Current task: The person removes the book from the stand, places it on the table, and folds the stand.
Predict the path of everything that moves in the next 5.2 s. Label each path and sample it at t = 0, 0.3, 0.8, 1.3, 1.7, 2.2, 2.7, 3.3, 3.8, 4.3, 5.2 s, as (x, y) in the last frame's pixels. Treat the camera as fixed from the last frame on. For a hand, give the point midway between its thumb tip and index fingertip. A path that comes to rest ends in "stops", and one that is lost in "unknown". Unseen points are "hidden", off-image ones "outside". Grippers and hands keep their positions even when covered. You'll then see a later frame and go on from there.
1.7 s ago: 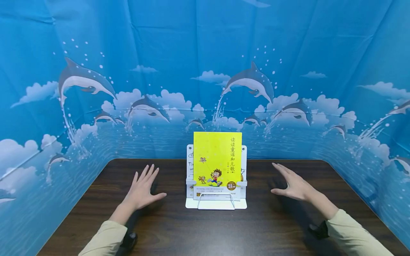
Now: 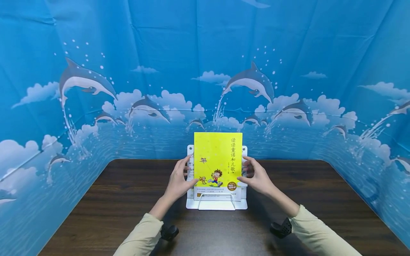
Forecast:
yellow children's book: (218, 166) (218, 166) (218, 166) (218, 167) (218, 166) (218, 166) (217, 165) (218, 152) (220, 146) (234, 162) (262, 184)
left hand: (190, 167) (190, 166) (192, 166) (190, 166) (190, 166) (190, 166) (189, 163) (189, 151) (188, 147) (203, 158) (233, 180)
right hand: (235, 168) (235, 168) (235, 167) (236, 167) (235, 167) (235, 166) (235, 164) (237, 153) (241, 148) (254, 159) (282, 180)

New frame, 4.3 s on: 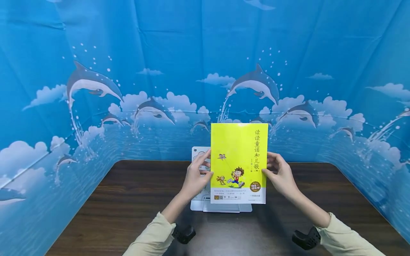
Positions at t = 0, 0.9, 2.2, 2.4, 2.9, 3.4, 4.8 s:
yellow children's book: (239, 164) (267, 187) (291, 202) (291, 204) (290, 206) stops
left hand: (208, 160) (238, 182) (263, 199) (264, 201) (262, 206) (262, 207) (265, 200)
right hand: (259, 161) (287, 182) (309, 196) (308, 197) (307, 200) (307, 203) (304, 195)

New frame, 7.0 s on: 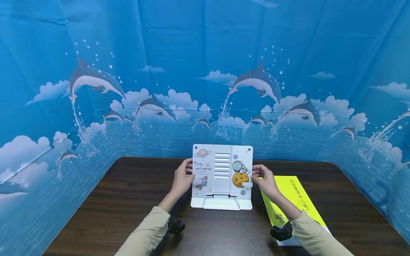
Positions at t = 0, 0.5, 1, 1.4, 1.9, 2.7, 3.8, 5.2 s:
left hand: (189, 166) (189, 167) (187, 171) (187, 178) (190, 185) (187, 163) (187, 163) (191, 174)
right hand: (247, 172) (246, 172) (245, 172) (243, 169) (241, 166) (238, 192) (227, 196) (227, 191)

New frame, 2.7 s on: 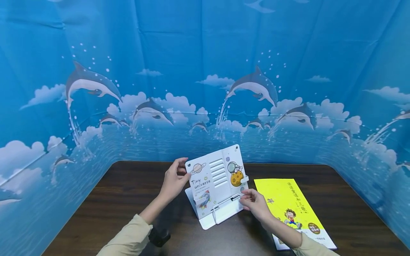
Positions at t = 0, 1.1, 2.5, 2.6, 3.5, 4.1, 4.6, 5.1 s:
left hand: (185, 166) (185, 167) (189, 178) (190, 179) (200, 188) (203, 189) (205, 188) (195, 181)
right hand: (236, 196) (225, 200) (226, 195) (226, 194) (224, 188) (224, 187) stops

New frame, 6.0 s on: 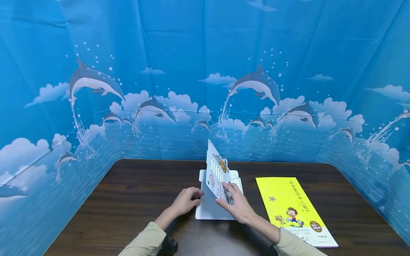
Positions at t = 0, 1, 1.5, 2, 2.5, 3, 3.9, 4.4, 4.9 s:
left hand: (197, 198) (199, 198) (199, 199) (199, 199) (199, 199) (200, 198) (201, 178) (193, 183) (189, 188)
right hand: (214, 191) (221, 188) (226, 188) (226, 187) (226, 188) (224, 188) (212, 192) (210, 196) (216, 204)

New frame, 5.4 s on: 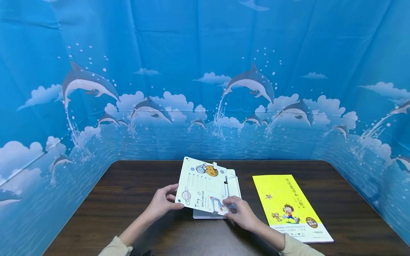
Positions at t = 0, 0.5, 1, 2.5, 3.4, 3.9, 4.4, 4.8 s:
left hand: (177, 196) (175, 204) stops
right hand: (219, 209) (219, 210) (219, 210) (227, 201) (226, 202) (227, 199) (224, 195) (210, 206)

